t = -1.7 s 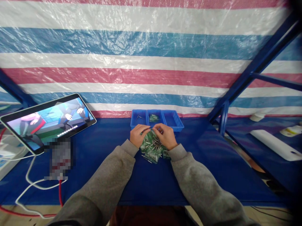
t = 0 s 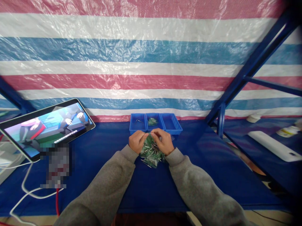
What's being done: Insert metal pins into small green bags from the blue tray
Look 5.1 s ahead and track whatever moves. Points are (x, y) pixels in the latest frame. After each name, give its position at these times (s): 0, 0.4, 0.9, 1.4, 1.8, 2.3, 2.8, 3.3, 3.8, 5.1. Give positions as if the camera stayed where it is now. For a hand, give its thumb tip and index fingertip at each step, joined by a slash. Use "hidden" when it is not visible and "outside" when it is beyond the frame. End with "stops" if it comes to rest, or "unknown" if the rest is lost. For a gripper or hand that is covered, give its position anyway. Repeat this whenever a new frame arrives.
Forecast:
left hand: (147, 135)/(147, 138) (148, 135)/(149, 136) (146, 134)/(145, 140) (149, 136)/(149, 136) (148, 136)/(148, 138) (149, 136)/(149, 136) (147, 134)/(147, 135) (148, 136)/(150, 134) (147, 135)/(146, 131) (148, 136)/(148, 137)
right hand: (153, 134)/(151, 135) (153, 133)/(155, 141) (152, 135)/(151, 137) (152, 134)/(156, 142) (153, 134)/(152, 137) (152, 133)/(155, 141) (155, 132)/(156, 139) (156, 131)/(156, 138) (152, 135)/(150, 136) (153, 133)/(155, 140)

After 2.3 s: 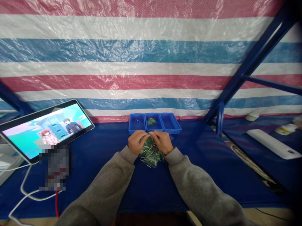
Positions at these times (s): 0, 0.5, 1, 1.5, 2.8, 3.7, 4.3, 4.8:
small metal pin: (148, 133) (146, 132) (148, 132) (146, 133) (148, 133) (147, 133) (141, 127) (136, 121)
left hand: (148, 136)/(148, 136) (146, 134)/(146, 135) (147, 136)/(149, 134) (146, 135)/(145, 131) (147, 136)/(147, 137) (144, 135)/(147, 135) (142, 122)/(142, 117) (147, 133)/(148, 131)
right hand: (151, 133)/(154, 141) (154, 131)/(155, 139) (155, 131)/(155, 138) (151, 135)/(149, 136) (152, 133)/(154, 140) (151, 135)/(154, 144) (153, 132)/(156, 141) (167, 134)/(167, 135)

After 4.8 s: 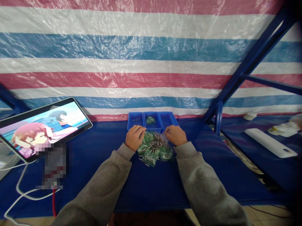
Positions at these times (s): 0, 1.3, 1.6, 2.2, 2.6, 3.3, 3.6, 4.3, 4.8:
small clear plastic bag: (164, 134) (148, 131) stops
right hand: (165, 133)/(166, 133) (153, 130)/(151, 132) (149, 133)/(148, 135) (153, 131)/(150, 132) (152, 131)/(149, 132) (151, 132)/(149, 133) stops

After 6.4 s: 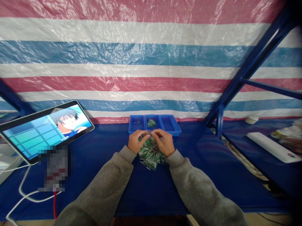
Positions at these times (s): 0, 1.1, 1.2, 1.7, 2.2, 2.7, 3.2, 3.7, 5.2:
small clear plastic bag: (150, 133) (149, 133) (149, 133) (148, 133) (149, 133) (165, 126) stops
left hand: (149, 136)/(149, 134) (147, 135)/(148, 134) (146, 135)/(148, 134) (145, 134)/(144, 129) (143, 133)/(145, 134) (141, 131)/(144, 134) (142, 132)/(144, 135) (143, 133)/(144, 136) (146, 135)/(147, 135)
right hand: (153, 134)/(152, 135) (153, 134)/(152, 134) (151, 135)/(151, 131) (153, 136)/(150, 129) (151, 136)/(150, 137) (162, 126)/(163, 123) (157, 136)/(158, 137) (155, 138)/(157, 138) (153, 133)/(154, 136)

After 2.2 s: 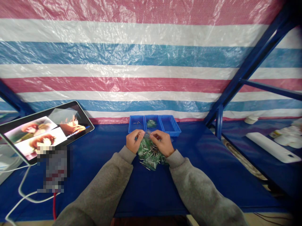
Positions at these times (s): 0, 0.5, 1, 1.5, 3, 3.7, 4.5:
small clear plastic bag: (149, 133) (164, 126) stops
small metal pin: hidden hidden hidden (155, 138) (150, 134) (148, 134) (148, 134)
right hand: (150, 136)/(150, 137) (162, 126)/(163, 124) (156, 136)/(158, 137) (155, 138)/(157, 139) (153, 133)/(154, 137) (150, 136)/(149, 139) (150, 136)/(149, 139)

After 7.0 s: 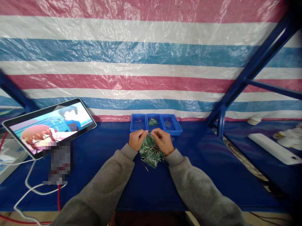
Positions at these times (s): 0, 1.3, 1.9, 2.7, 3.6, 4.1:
left hand: (147, 132)/(145, 139) (149, 134)/(150, 133) (150, 134)/(149, 132) (150, 134)/(149, 134) (149, 133)/(147, 130) (149, 133)/(149, 134)
right hand: (153, 133)/(152, 135) (158, 129)/(155, 134) (154, 132)/(153, 136) stops

